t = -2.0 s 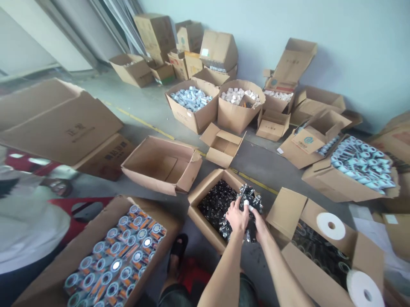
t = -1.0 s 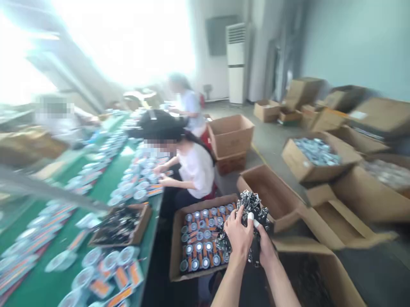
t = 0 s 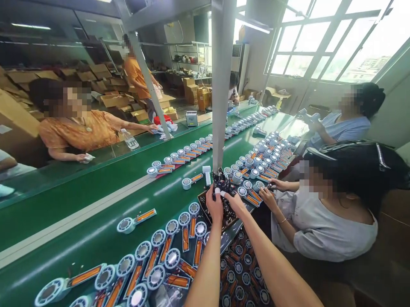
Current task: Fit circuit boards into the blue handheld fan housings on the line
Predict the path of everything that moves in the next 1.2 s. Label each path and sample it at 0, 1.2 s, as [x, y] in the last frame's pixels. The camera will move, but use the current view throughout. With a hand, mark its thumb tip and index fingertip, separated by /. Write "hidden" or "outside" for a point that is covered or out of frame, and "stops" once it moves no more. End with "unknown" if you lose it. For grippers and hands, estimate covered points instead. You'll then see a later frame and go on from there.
bunch of small black circuit boards: [225, 194] [222, 204]
left hand: [218, 186]/[214, 183] [211, 192]/[207, 190]
right hand: [221, 191]/[221, 189] [226, 195]/[231, 189]

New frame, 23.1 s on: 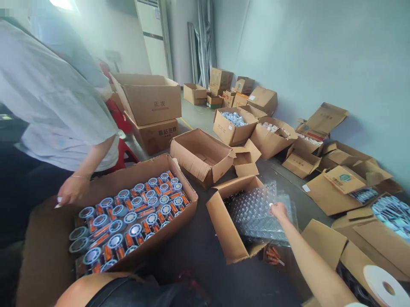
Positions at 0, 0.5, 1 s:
single clear dimpled plastic tray: [255, 206] [275, 178] [233, 176]
right hand: [269, 202]/[272, 200] [302, 168]/[301, 174] [253, 193]/[254, 193]

